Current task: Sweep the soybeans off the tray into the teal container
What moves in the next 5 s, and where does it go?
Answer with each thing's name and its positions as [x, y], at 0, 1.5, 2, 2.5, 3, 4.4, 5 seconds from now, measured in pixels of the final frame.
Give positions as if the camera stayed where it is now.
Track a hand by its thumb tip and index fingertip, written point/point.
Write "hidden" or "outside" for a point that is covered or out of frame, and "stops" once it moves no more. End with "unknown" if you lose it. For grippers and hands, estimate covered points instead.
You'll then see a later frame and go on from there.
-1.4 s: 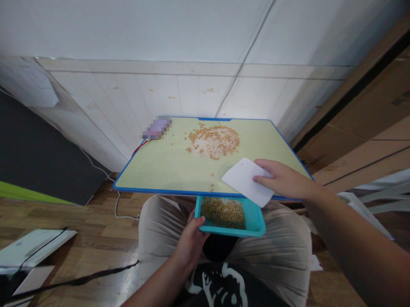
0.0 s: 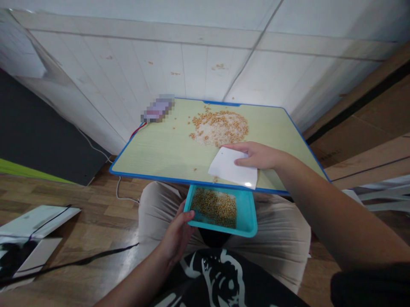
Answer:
teal plastic container: [221, 210] [213, 209] [208, 208] [202, 205] [202, 204] [230, 218] [228, 213]
white scraper card: [233, 167] [232, 160] [171, 137] [177, 153] [197, 177] [257, 167] [257, 168]
left hand: [194, 210]/[198, 194] [187, 212]/[193, 193] [180, 213]/[187, 195] [174, 210]/[181, 194] [176, 209]/[182, 193] [199, 224]/[205, 202] [198, 219]/[205, 202]
right hand: [234, 166]/[219, 150] [234, 159]/[231, 152] [183, 136]/[180, 140] [188, 151]/[184, 155] [212, 175]/[202, 179] [266, 176]/[257, 170] [267, 177]/[259, 170]

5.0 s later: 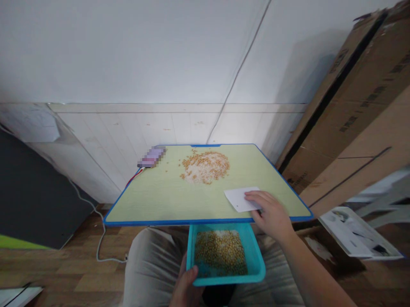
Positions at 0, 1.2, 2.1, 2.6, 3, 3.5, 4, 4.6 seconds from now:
white scraper card: [243, 199] [225, 179] [219, 183] [225, 200] [229, 211] [232, 211] [229, 208] [235, 206]
left hand: [193, 266]/[201, 244] [196, 259]/[198, 236] [196, 258]/[198, 236] [196, 255]/[198, 236] [196, 255]/[198, 236] [197, 255]/[199, 236] [197, 257]/[199, 240] [197, 257]/[200, 241]
right hand: [252, 206]/[245, 200] [236, 178]/[228, 181] [231, 182]/[224, 185] [234, 197]/[227, 202] [237, 210]/[233, 215] [240, 211]/[237, 216] [242, 209]/[239, 213] [248, 207]/[247, 212]

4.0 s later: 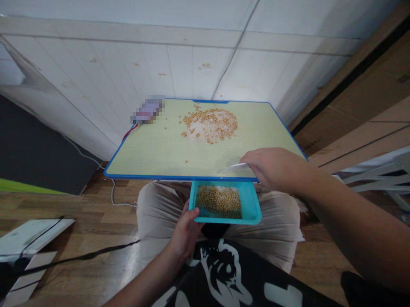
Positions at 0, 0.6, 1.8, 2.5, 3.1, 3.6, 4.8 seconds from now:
teal plastic container: [225, 202] [225, 202] [220, 202] stops
white scraper card: [233, 168] [240, 166] [198, 142] [207, 156] [213, 161] [214, 162] [254, 156]
left hand: [200, 207]/[201, 194] [200, 207]/[202, 195] [195, 207]/[198, 193] [191, 207]/[194, 192] [192, 207]/[194, 192] [193, 207]/[195, 192] [195, 214]/[198, 194]
right hand: [248, 169]/[243, 173] [255, 167]/[252, 173] [209, 139]/[200, 137] [213, 149]/[200, 150] [218, 155]/[208, 155] [219, 156]/[210, 156] [256, 156]/[246, 152]

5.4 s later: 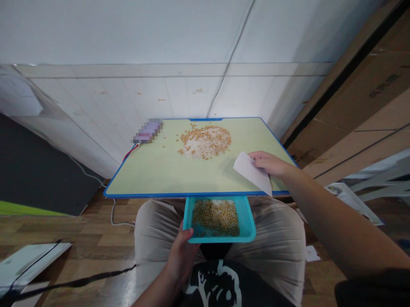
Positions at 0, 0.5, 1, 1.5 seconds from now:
teal plastic container: [219, 219] [222, 221] [227, 223] [227, 222]
white scraper card: [253, 172] [265, 141] [239, 131] [228, 136]
left hand: [193, 227]/[197, 209] [196, 225]/[200, 209] [199, 226]/[205, 211] [199, 223]/[207, 211]
right hand: [255, 170]/[245, 169] [258, 139]/[261, 137] [244, 125]/[239, 126] [233, 127]/[229, 131]

